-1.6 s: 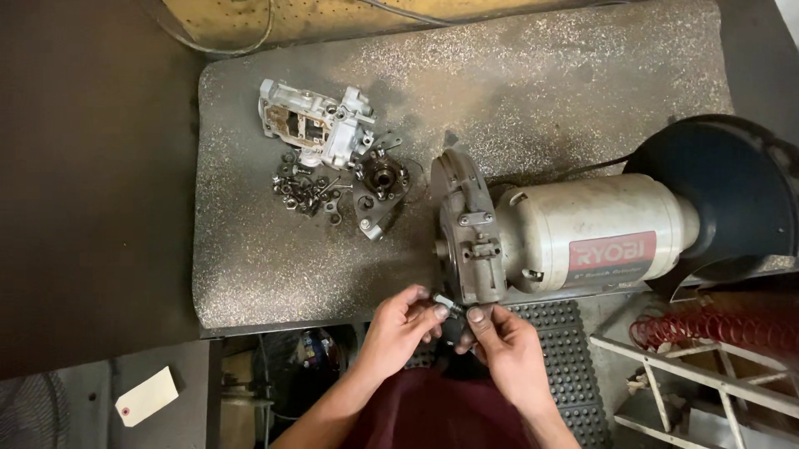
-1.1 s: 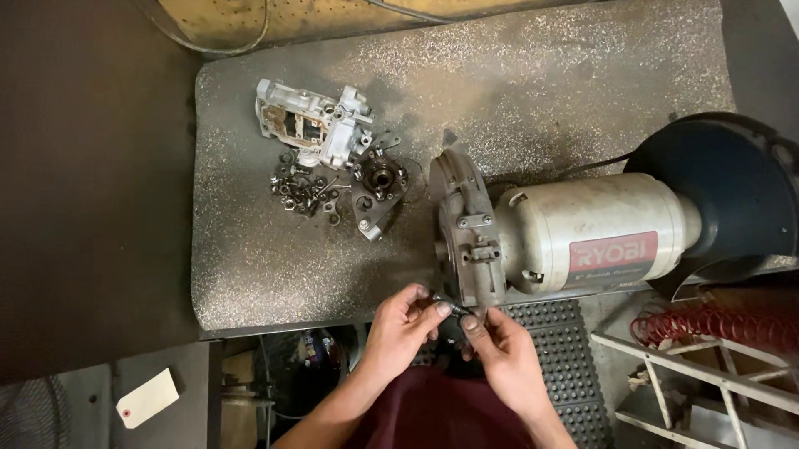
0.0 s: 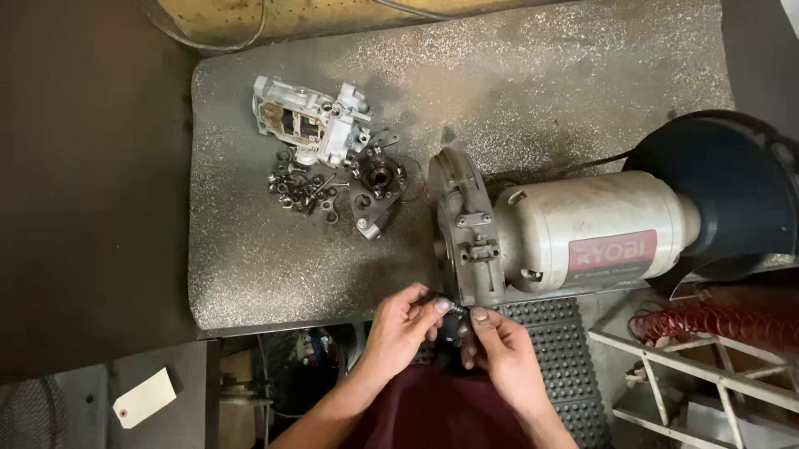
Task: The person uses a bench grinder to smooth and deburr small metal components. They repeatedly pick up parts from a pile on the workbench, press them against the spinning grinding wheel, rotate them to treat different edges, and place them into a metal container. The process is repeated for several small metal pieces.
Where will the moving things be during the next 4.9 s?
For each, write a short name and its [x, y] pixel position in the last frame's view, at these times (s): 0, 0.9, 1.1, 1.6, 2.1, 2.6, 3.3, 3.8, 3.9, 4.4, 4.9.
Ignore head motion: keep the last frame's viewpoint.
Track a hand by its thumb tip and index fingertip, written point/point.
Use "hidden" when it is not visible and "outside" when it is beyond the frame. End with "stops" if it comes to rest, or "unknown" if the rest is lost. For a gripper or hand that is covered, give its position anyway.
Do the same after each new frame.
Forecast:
left hand: [447, 303]/[436, 316] [455, 318]/[451, 321] [453, 315]/[448, 320] [452, 319]/[449, 318] [455, 315]/[452, 320] [452, 315]/[450, 323] [463, 323]/[461, 323] stops

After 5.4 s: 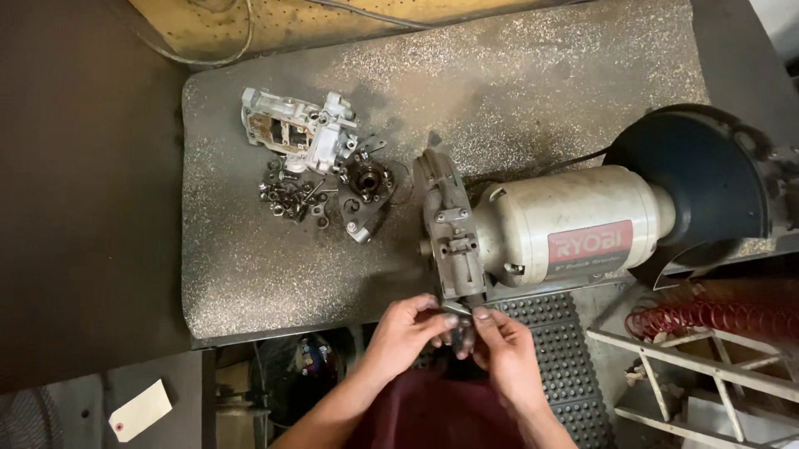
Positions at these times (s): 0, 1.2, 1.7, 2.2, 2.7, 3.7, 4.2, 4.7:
short silver hex fitting: [457, 308] [450, 311] [451, 313] [454, 312] [458, 308] [313, 397] outside outside
left hand: [455, 321]/[453, 318] [447, 318]/[445, 314] [454, 324]/[454, 316] [457, 322]/[454, 319] [460, 318]/[452, 320] [310, 408]/[299, 383] outside outside
right hand: [477, 311]/[466, 335] [460, 325]/[456, 340] [469, 315]/[463, 350] [467, 316]/[461, 333] [467, 317]/[464, 336] [331, 397]/[317, 362] outside outside

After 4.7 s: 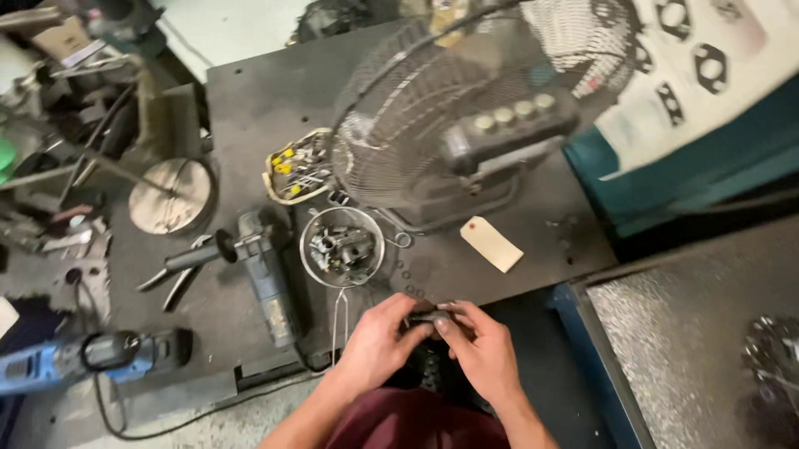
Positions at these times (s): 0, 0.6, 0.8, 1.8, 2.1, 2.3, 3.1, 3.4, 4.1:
short silver hex fitting: [427, 317] [332, 254] hidden hidden hidden hidden hidden hidden hidden
left hand: [429, 327]/[429, 313] [337, 272]/[335, 259] [345, 264]/[341, 247] [764, 433]/[755, 423] [785, 382]/[792, 367] [772, 369]/[773, 352] outside outside outside
right hand: [440, 321]/[437, 312] [454, 314]/[443, 312] [481, 326]/[470, 321] outside outside outside outside outside outside

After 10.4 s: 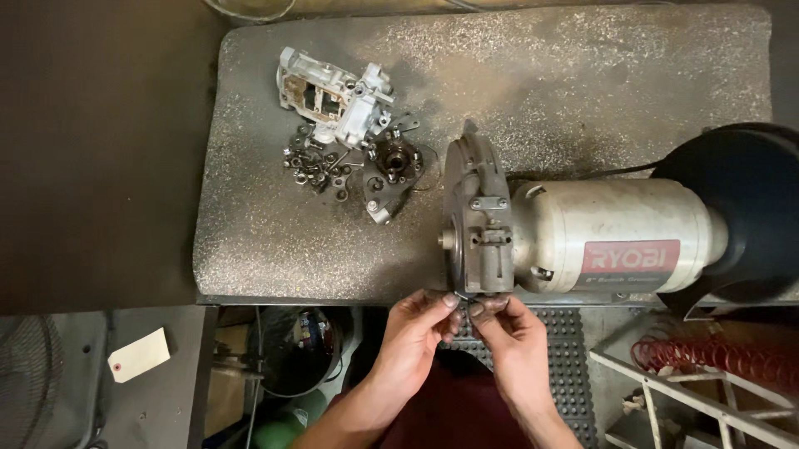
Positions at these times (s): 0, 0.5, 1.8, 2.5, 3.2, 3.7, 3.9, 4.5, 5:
right hand: [473, 310]/[482, 319] [472, 315]/[481, 321] [477, 320]/[491, 334] [473, 309]/[475, 313] stops

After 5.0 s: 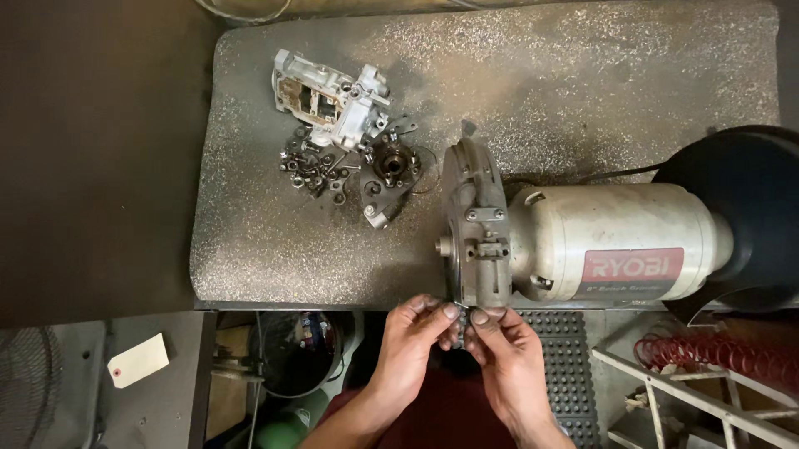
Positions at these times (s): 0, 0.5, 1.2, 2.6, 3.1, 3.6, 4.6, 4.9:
left hand: [456, 309]/[449, 322] [457, 311]/[451, 324] [458, 313]/[452, 317] [463, 317]/[454, 324] [468, 318]/[465, 325] [469, 317]/[468, 322] stops

